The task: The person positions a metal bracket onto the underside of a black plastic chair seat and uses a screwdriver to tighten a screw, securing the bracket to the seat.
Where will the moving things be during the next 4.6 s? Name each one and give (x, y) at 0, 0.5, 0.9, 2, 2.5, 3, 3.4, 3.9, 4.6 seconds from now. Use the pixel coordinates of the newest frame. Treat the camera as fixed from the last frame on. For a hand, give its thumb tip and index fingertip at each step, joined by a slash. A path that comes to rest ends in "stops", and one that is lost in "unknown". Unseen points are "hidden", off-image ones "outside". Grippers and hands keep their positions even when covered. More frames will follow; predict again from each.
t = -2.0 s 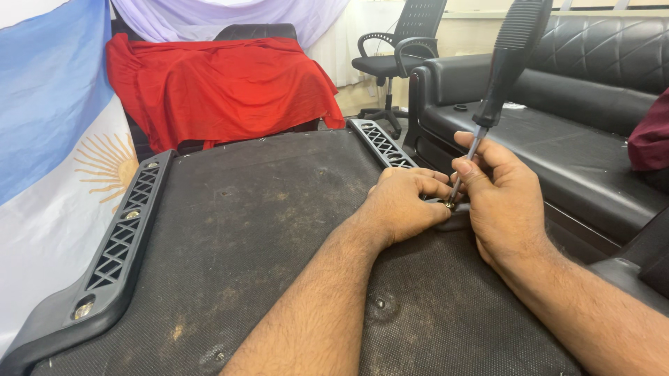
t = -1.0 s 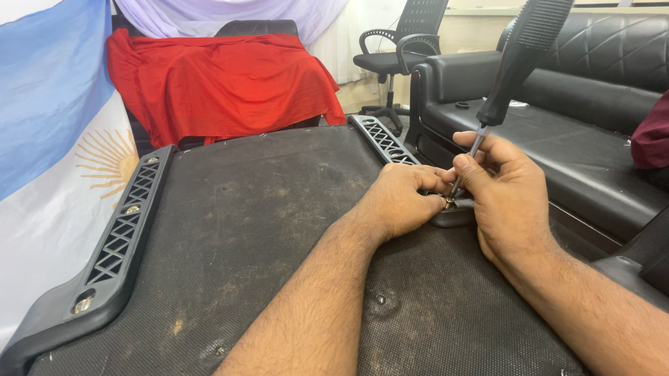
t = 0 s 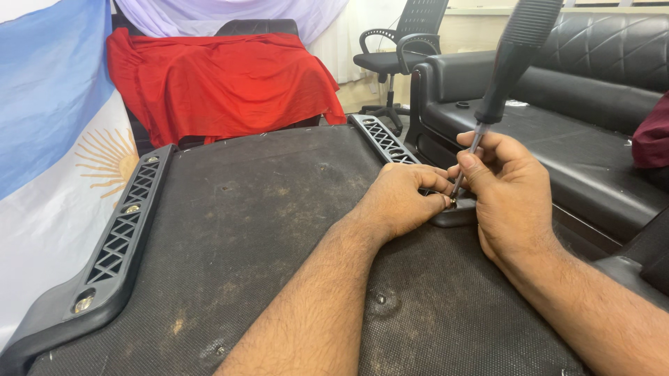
left hand: (447, 203)/(455, 191) (448, 205)/(454, 192) (447, 204)/(454, 193) (449, 205)/(450, 197) (455, 205)/(451, 201) (454, 205)/(457, 192) (453, 206)/(450, 198) (460, 205)/(454, 197) (461, 206)/(456, 192)

